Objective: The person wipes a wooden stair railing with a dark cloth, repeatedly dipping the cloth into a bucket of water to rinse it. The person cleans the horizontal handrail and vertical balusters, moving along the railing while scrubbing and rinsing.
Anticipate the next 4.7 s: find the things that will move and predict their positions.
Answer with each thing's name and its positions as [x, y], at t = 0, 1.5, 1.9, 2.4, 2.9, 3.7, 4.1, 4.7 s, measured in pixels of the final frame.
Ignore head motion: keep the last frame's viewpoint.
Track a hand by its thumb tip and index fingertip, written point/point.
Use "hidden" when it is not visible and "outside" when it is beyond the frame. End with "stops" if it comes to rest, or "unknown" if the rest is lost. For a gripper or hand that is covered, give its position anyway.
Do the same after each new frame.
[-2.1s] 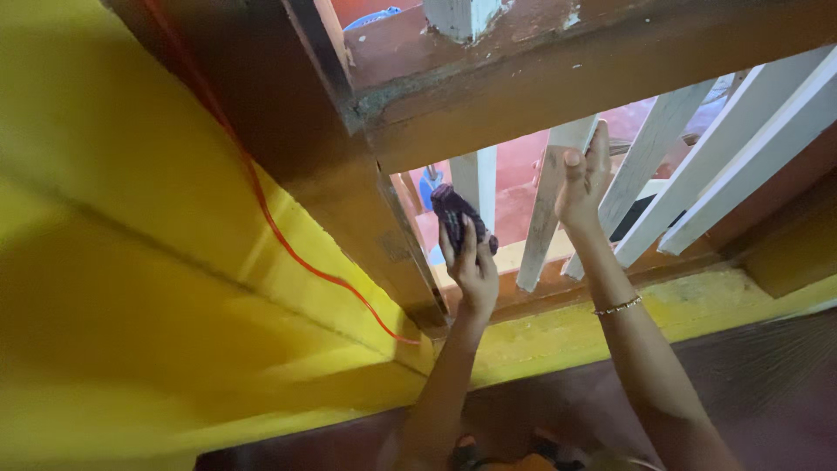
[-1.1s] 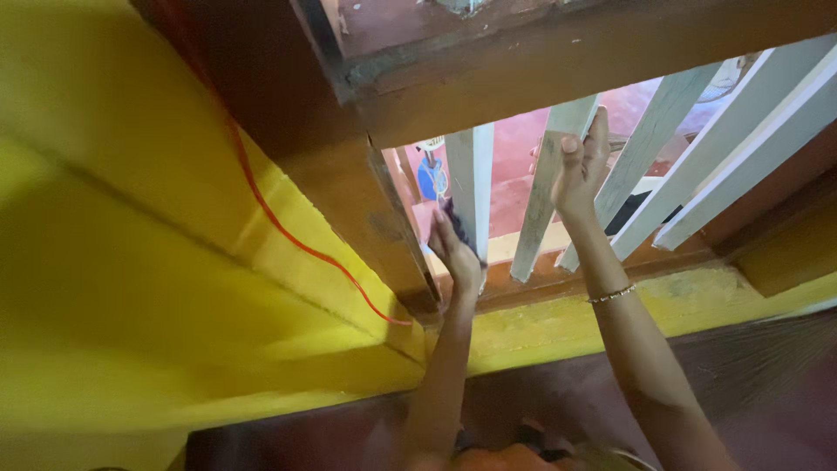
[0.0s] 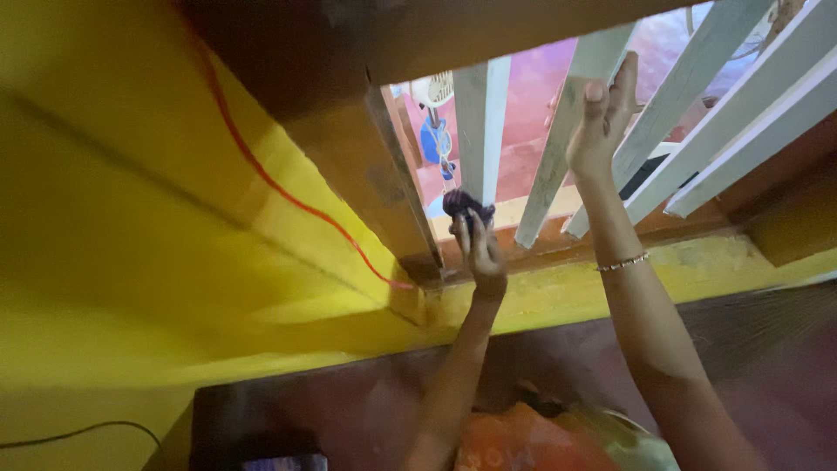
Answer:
dark cloth: [467, 208] [488, 201] [498, 222] [491, 220] [486, 239] [487, 239] [481, 267] [483, 276]
left hand: [486, 233]/[473, 210] [435, 264]/[447, 233] [455, 269]/[466, 246] [453, 279]/[456, 262] [448, 288]/[449, 269] [455, 284]/[459, 266] [462, 279]/[466, 259] [450, 282]/[448, 262]
right hand: [596, 92]/[595, 59] [467, 207]/[512, 169] [478, 236]/[507, 204] [460, 239]/[501, 213] [472, 261]/[500, 232] [481, 264]/[498, 229] [474, 276]/[484, 251] [482, 262]/[485, 244]

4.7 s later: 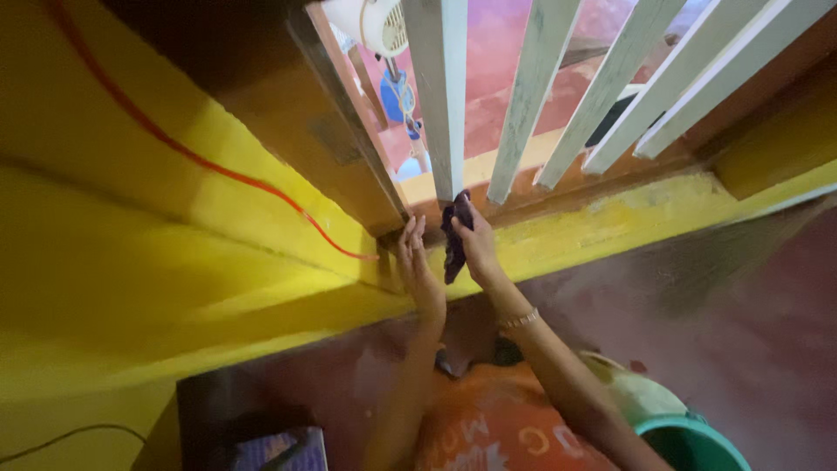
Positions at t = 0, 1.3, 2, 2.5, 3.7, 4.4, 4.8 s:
dark cloth: [455, 233] [435, 151] [445, 197] [438, 186] [537, 22] [544, 36] [568, 27]
left hand: [416, 243]/[414, 222] [458, 177]/[415, 162] [455, 198]/[418, 192] [450, 193]/[414, 183] [550, 62]/[544, 5] [561, 53]/[530, 6] outside
right hand: [452, 218]/[456, 199] [521, 101]/[539, 68] [519, 100]/[538, 67] [519, 101]/[538, 66] [546, 131]/[539, 104] [536, 137]/[552, 108] [534, 132]/[545, 116]

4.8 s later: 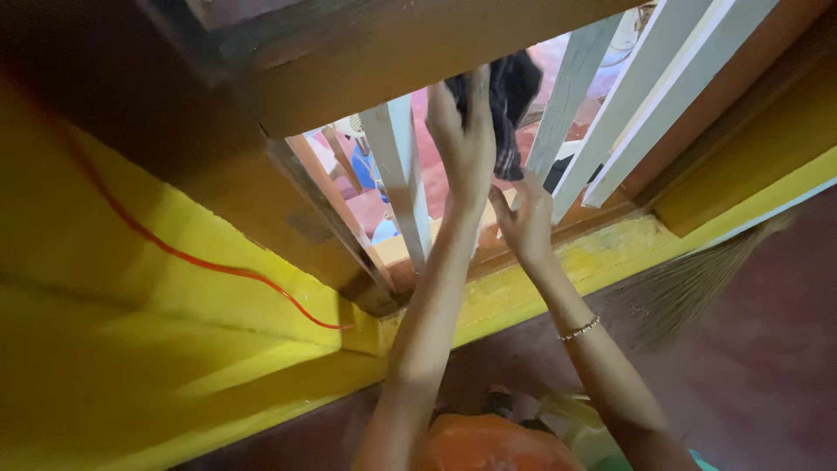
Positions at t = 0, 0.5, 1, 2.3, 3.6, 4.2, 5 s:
dark cloth: [502, 105] [489, 110] [480, 141] [493, 126] [470, 205] [480, 152] [476, 211]
left hand: [482, 73]/[463, 59] [485, 97]/[450, 69] [479, 145]/[470, 115] [494, 122]/[484, 89] [476, 206]/[450, 189] [479, 173]/[473, 154] [476, 208]/[459, 190]
right hand: [490, 188]/[497, 174] [523, 139]/[526, 95] [499, 140]/[503, 114] [506, 106]/[514, 72] [512, 221]/[506, 191] [557, 213]/[553, 202] [510, 214]/[508, 205]

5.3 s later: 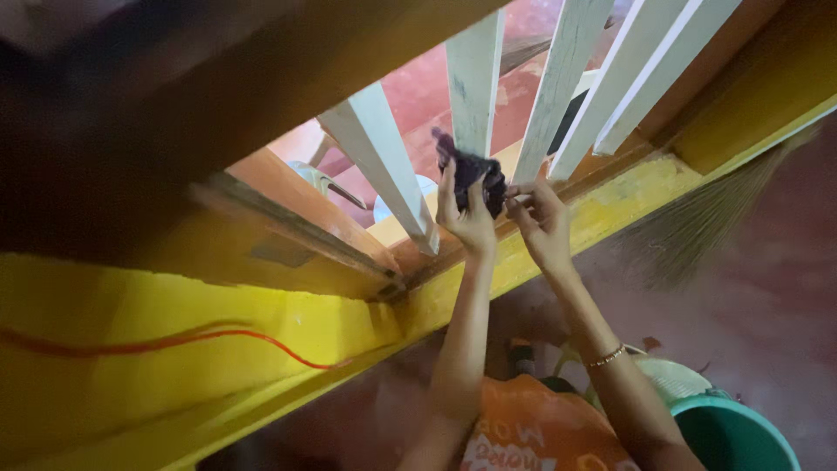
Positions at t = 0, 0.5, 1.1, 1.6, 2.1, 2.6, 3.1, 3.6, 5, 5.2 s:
dark cloth: [472, 177] [475, 201] [480, 231] [479, 228] [516, 195] [522, 135] [510, 122] [496, 215] [486, 200] [589, 71]
left hand: [475, 179]/[450, 165] [472, 194]/[450, 181] [474, 219]/[464, 219] [482, 224]/[473, 219] [477, 221]/[485, 202] [440, 240]/[447, 217] [443, 250]/[452, 232] [452, 254]/[460, 239] [442, 263]/[444, 248] [442, 269]/[446, 254]
right hand: [510, 202]/[509, 195] [511, 221]/[509, 212] [489, 228]/[490, 219] [487, 226]/[493, 224] [511, 203]/[527, 179] [502, 137]/[521, 84] [490, 145]/[508, 88] [483, 221]/[497, 186] [489, 209]/[501, 178] [570, 85]/[608, 45]

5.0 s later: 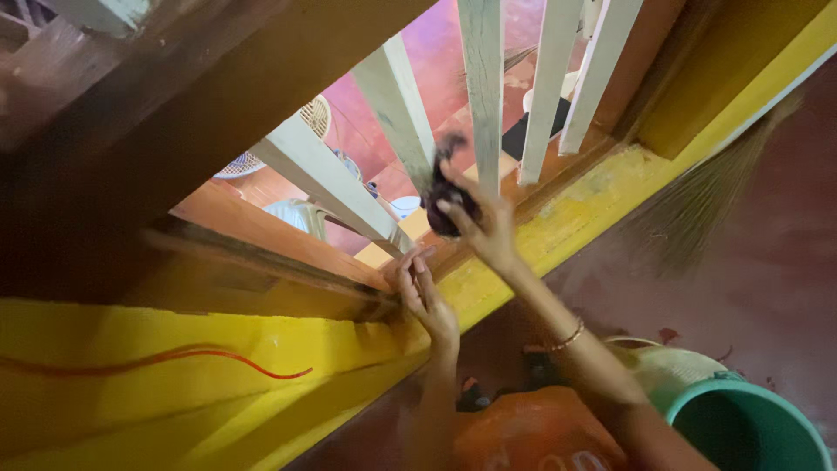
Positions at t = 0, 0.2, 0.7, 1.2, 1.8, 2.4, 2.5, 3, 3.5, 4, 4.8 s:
dark cloth: [447, 200] [490, 68] [487, 61] [484, 90] [496, 84] [500, 186] [497, 149] [491, 232] [548, 42] [470, 69] [469, 138]
left hand: [417, 265]/[418, 251] [417, 271]/[418, 256] [433, 239]/[429, 229] [451, 240]/[449, 228] [487, 235]/[479, 219] [487, 230]/[467, 205] [483, 236]/[466, 212] [473, 264]/[456, 239] [494, 253]/[478, 227] [443, 162]/[430, 147] [420, 163]/[396, 128]
right hand: [452, 207]/[457, 177] [481, 82]/[495, 43] [499, 66]/[484, 29] [488, 81]/[476, 52] [502, 87]/[487, 53] [497, 175]/[488, 162] [493, 153]/[494, 139] [493, 227]/[486, 219] [551, 24]/outside [482, 26]/outside [462, 119]/[462, 89]

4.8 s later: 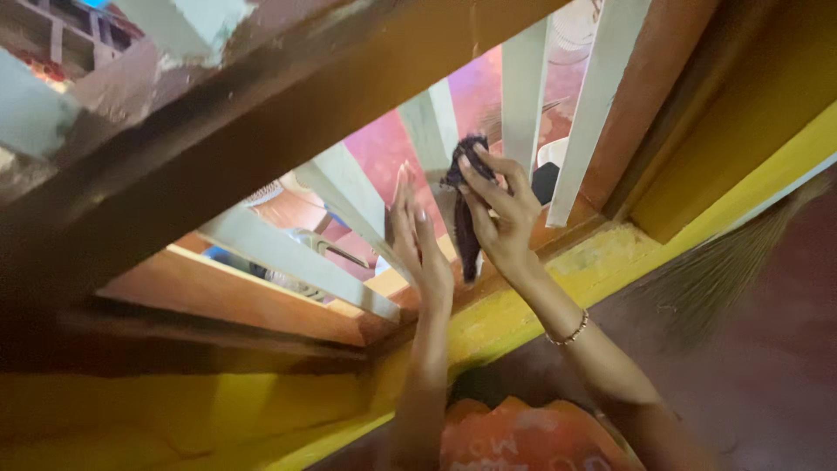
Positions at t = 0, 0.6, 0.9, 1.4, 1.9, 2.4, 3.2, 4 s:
dark cloth: [466, 190] [454, 131] [454, 135] [455, 134] [473, 163] [487, 218] [480, 217] [481, 275]
left hand: [421, 207]/[402, 173] [425, 231]/[412, 202] [431, 239]/[419, 209] [444, 243]/[434, 214] [441, 245]/[431, 216] [450, 248]/[440, 221] [449, 258]/[438, 232] [441, 274]/[432, 254]
right hand: [462, 172]/[461, 148] [457, 135]/[453, 104] [461, 145]/[448, 125] [469, 158]/[453, 147] [477, 170]/[468, 165] [491, 195]/[492, 177] [482, 206]/[488, 187] [482, 256]/[486, 247]

